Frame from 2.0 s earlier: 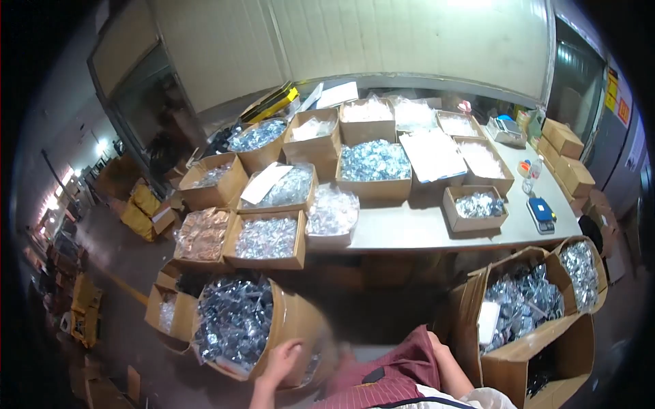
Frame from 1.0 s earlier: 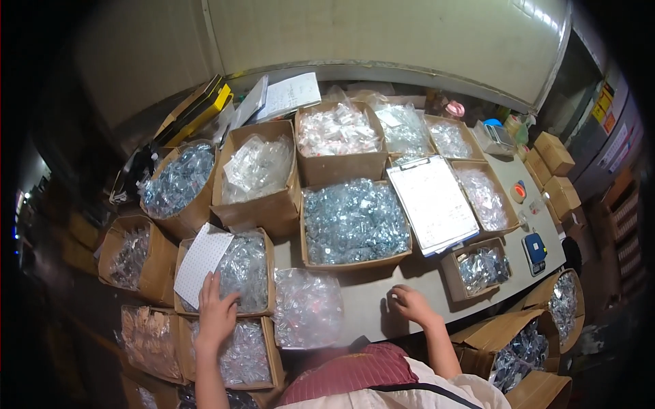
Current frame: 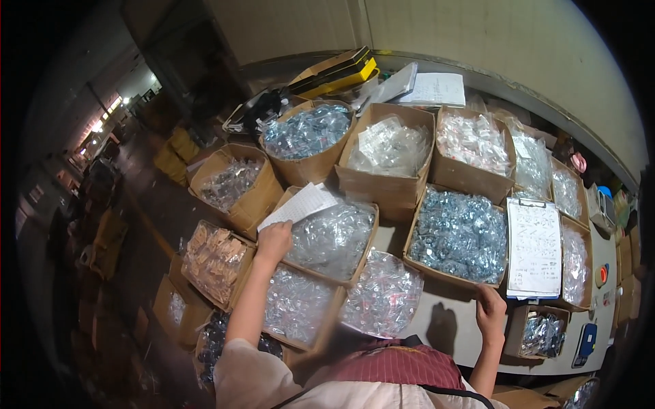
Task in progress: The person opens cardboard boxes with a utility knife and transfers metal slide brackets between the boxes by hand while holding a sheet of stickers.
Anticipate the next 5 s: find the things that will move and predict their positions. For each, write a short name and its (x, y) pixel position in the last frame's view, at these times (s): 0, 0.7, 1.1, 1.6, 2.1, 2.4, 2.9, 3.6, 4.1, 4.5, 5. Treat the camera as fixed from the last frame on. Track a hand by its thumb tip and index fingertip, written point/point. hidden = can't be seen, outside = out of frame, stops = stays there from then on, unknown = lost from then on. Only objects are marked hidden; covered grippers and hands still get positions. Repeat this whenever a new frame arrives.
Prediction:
white sticker sheet: (295, 207) (464, 359) outside outside hidden hidden hidden hidden hidden hidden hidden
white sticker sheet: (300, 209) (464, 371) outside outside hidden hidden hidden hidden hidden hidden hidden
left hand: (290, 231)/(290, 224) (420, 402)/(433, 394) outside outside outside unknown
right hand: (482, 299)/(480, 286) (447, 387)/(449, 380) outside outside unknown

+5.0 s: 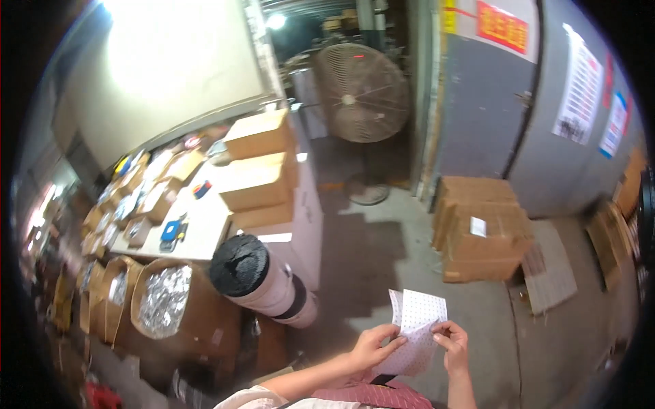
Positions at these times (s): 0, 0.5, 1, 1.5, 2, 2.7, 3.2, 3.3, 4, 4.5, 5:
white sticker sheet: (399, 329) (325, 236) (287, 152) (248, 117) (229, 150) (238, 180) (237, 179) (236, 181) (237, 169) (241, 181) (240, 187)
white sticker sheet: (420, 329) (335, 236) (295, 148) (254, 114) (223, 130) (227, 143) (219, 143) stops
left hand: (404, 342)/(398, 337) (330, 256)/(325, 250) (284, 162)/(282, 158) (248, 125)/(246, 124) (223, 150)/(220, 153) (239, 179)/(235, 184) (239, 177)/(235, 182) (239, 179)/(234, 184) (240, 171)/(233, 176) (244, 185)/(236, 188) (243, 185)/(234, 194)
right hand: (436, 340)/(435, 331) (359, 232)/(354, 222) (311, 147)/(306, 143) (263, 112)/(255, 115) (224, 126)/(221, 128) (228, 135)/(227, 133) (222, 144)/(217, 143) (221, 145)/(215, 145) (246, 123)/(240, 122) (241, 120)/(238, 120) (236, 148)/(234, 149)

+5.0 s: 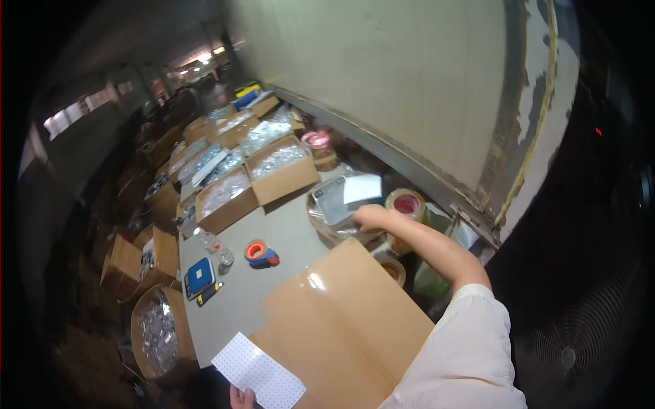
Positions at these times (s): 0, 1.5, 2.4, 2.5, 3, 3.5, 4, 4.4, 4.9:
white sticker sheet: (258, 373) (252, 374) outside outside outside outside stops
yellow and black utility knife: (210, 293) (210, 293) (210, 293) (210, 293) (219, 281) (205, 317) (252, 353) stops
left hand: (250, 390)/(241, 377) (245, 390)/(235, 378) outside outside outside outside (195, 398)/(201, 394) outside/(203, 407) (202, 408)/(208, 405)
right hand: (361, 227)/(359, 223) (338, 178)/(337, 176) (212, 325)/(204, 310) (213, 323)/(205, 307) (214, 300)/(223, 290) (213, 321)/(210, 308) (268, 361)/(263, 345) (270, 361)/(262, 343) (275, 369)/(264, 346)

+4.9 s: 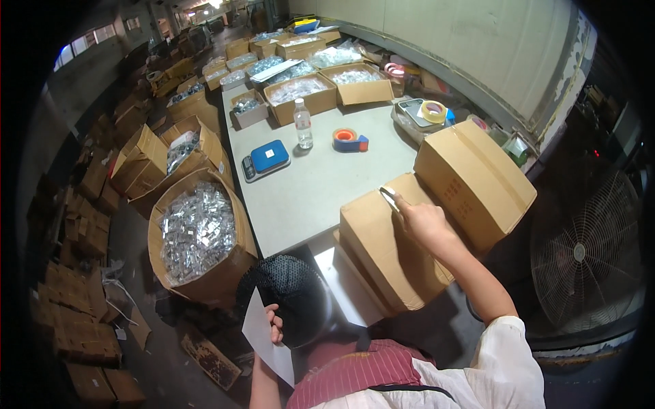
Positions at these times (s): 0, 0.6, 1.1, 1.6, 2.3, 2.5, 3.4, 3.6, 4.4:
white sticker sheet: (266, 337) (259, 331) (287, 288) (280, 271) (265, 268) (267, 270) (394, 281) (393, 283) (320, 297)
yellow and black utility knife: (394, 198) (435, 244) (484, 295) (464, 306) (472, 305) (471, 302) (464, 262) (467, 248) (471, 291)
left hand: (265, 313)/(274, 307) (271, 309)/(282, 307) (319, 270)/(325, 269) (316, 247)/(331, 242) (299, 241)/(316, 235) (303, 244)/(320, 239) (416, 255)/(426, 251) (413, 251)/(425, 245) (372, 264)/(381, 254)
right hand: (409, 218)/(398, 196) (447, 258)/(438, 249) (482, 313)/(482, 298) (464, 314)/(464, 300) (472, 313)/(472, 299) (469, 310)/(469, 296) (473, 270)/(467, 254) (473, 255)/(467, 240) (480, 313)/(470, 302)

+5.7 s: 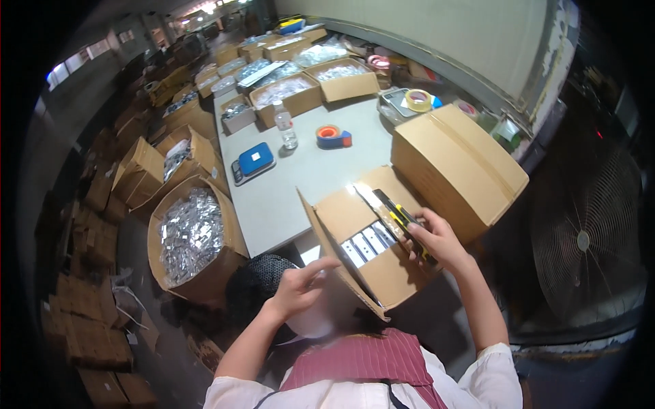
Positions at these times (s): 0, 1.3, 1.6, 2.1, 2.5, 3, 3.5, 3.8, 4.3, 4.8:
white sticker sheet: (310, 315) (308, 314) (311, 314) (327, 307) (318, 307) (324, 310) (286, 276) (239, 277) (238, 271) (213, 369)
yellow and black utility knife: (403, 223) (363, 161) (368, 158) (338, 180) (390, 113) (359, 148) (268, 175) (243, 206) (241, 189) (282, 155)
cardboard box of slide brackets: (374, 245) (344, 252) (347, 247) (365, 242) (357, 243) (357, 247) (309, 256) stops
left hand: (322, 279)/(336, 262) (328, 288)/(344, 258) (327, 288)/(343, 261) (332, 279)/(344, 256) (327, 279)/(341, 257) (336, 276)/(347, 252) (254, 245)/(248, 231) (220, 228)/(209, 231) (204, 242)/(203, 240) (188, 367)/(192, 374)
right hand: (410, 227)/(406, 221) (377, 143)/(367, 153) (382, 140)/(372, 150) (351, 196)/(365, 176) (411, 119)/(407, 110) (359, 149)/(366, 151) (284, 174)/(298, 182) (257, 207)/(275, 202) (253, 192)/(272, 195) (287, 159)/(303, 158)

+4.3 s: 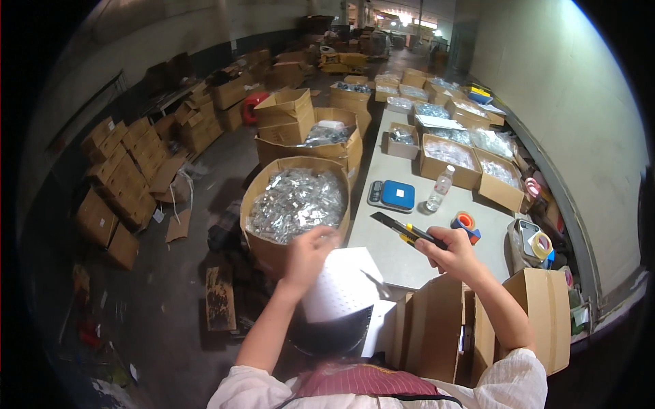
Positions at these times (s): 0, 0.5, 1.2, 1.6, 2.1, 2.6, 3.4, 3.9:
white sticker sheet: (343, 284) (219, 315) (204, 363) (193, 368) (222, 301) (339, 295) (360, 330) (372, 330)
yellow and black utility knife: (409, 232) (434, 217) (410, 228) stops
cardboard box of slide brackets: (450, 332) (450, 332) (450, 332) (450, 332) (457, 343) (447, 339) (464, 363) (449, 356)
left hand: (335, 239)/(334, 236) (200, 295)/(196, 301) (177, 358)/(176, 359) (171, 356)/(173, 357) (212, 262)/(220, 263) (384, 307)/(387, 311) (390, 324)/(384, 327) (382, 311)/(386, 318)
right hand: (418, 244)/(425, 255) (435, 223)/(445, 233) (425, 214)/(428, 209) (461, 243)/(465, 235) (409, 361)/(437, 313) (370, 349)/(372, 333) (466, 379)/(470, 384) (440, 391)/(455, 396)

